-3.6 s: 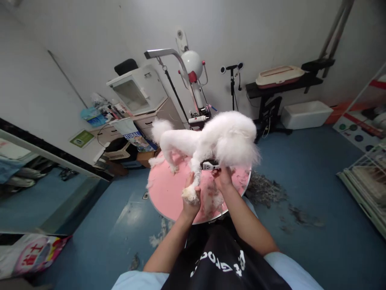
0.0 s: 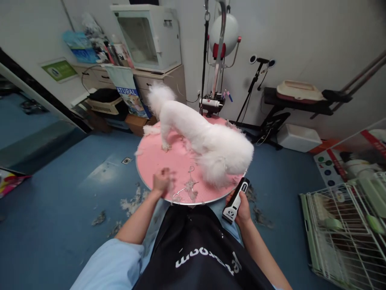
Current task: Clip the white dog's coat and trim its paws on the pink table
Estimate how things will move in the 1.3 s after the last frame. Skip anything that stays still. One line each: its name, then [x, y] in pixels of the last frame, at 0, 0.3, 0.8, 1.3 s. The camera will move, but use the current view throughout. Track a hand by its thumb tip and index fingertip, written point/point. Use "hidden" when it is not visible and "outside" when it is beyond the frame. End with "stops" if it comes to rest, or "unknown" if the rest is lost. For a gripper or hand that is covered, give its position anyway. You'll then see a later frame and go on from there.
black and silver hair clipper: [236, 201] [222, 200] [165, 202] [184, 203]
silver grooming scissors: [185, 188] [185, 188] [183, 192] [198, 197]
left hand: [163, 168]/[166, 171] [156, 182]/[150, 178] [174, 196]/[172, 192] [182, 206]/[187, 195]
right hand: [241, 190]/[233, 194] [217, 194]/[215, 194] [188, 191]/[186, 190] [245, 185]/[250, 179]

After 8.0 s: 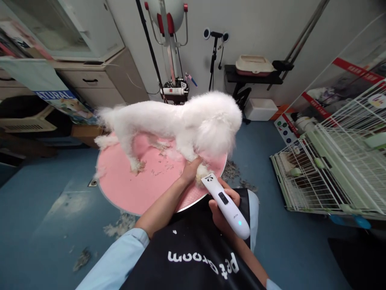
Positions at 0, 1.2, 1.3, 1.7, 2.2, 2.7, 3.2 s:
white paw trimmer: [226, 205] [223, 210] [221, 207] [210, 199] [213, 212] [207, 209] [208, 205]
fluffy white dog: [177, 123] [172, 122] [171, 122] [170, 123] [170, 123] [167, 123] [170, 124]
left hand: [203, 158]/[201, 163] [209, 152]/[210, 159] [209, 152]/[211, 159] [209, 154]/[213, 160] [209, 152]/[212, 158] [209, 151]/[209, 161] [209, 154]/[212, 159]
right hand: [212, 202]/[224, 195] [208, 200]/[222, 194] [208, 199]/[221, 194] [201, 195]/[210, 189] [203, 197]/[211, 193] [200, 199]/[208, 195] [200, 195]/[208, 189]

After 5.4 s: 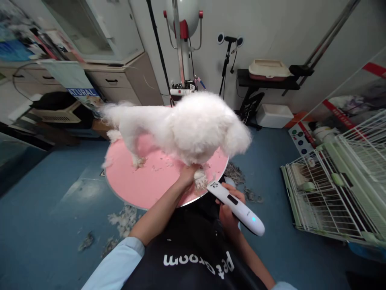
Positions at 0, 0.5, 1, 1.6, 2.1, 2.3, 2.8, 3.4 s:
white paw trimmer: hidden [227, 211] [234, 204] [228, 198] [228, 196] [228, 195] [224, 187] [234, 195]
fluffy white dog: [178, 129] [174, 124] [173, 124] [171, 122] stops

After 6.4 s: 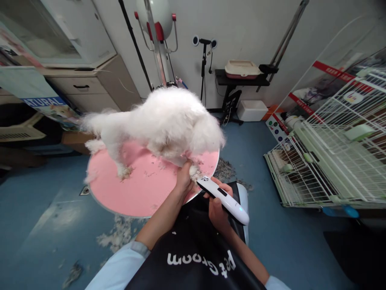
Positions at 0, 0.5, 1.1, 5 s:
white paw trimmer: hidden [218, 193] [227, 192] [214, 211]
fluffy white dog: [158, 125] [158, 125] [159, 128] [145, 139]
left hand: [192, 161]/[190, 164] [192, 160]/[192, 165] [192, 160]/[191, 166] [186, 167]/[185, 170]

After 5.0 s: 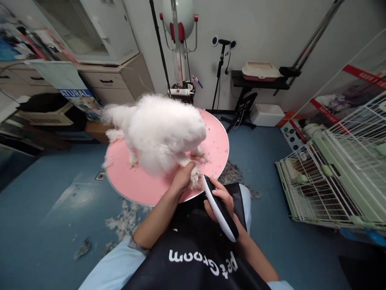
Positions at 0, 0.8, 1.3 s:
white paw trimmer: [220, 209] [208, 176] [184, 184]
fluffy white dog: [160, 131] [149, 128] [153, 130]
left hand: [195, 162]/[193, 165] [187, 165]/[186, 169] [183, 164]/[183, 169]
right hand: [205, 202]/[212, 194] [206, 180]/[200, 176] [180, 194]/[183, 190]

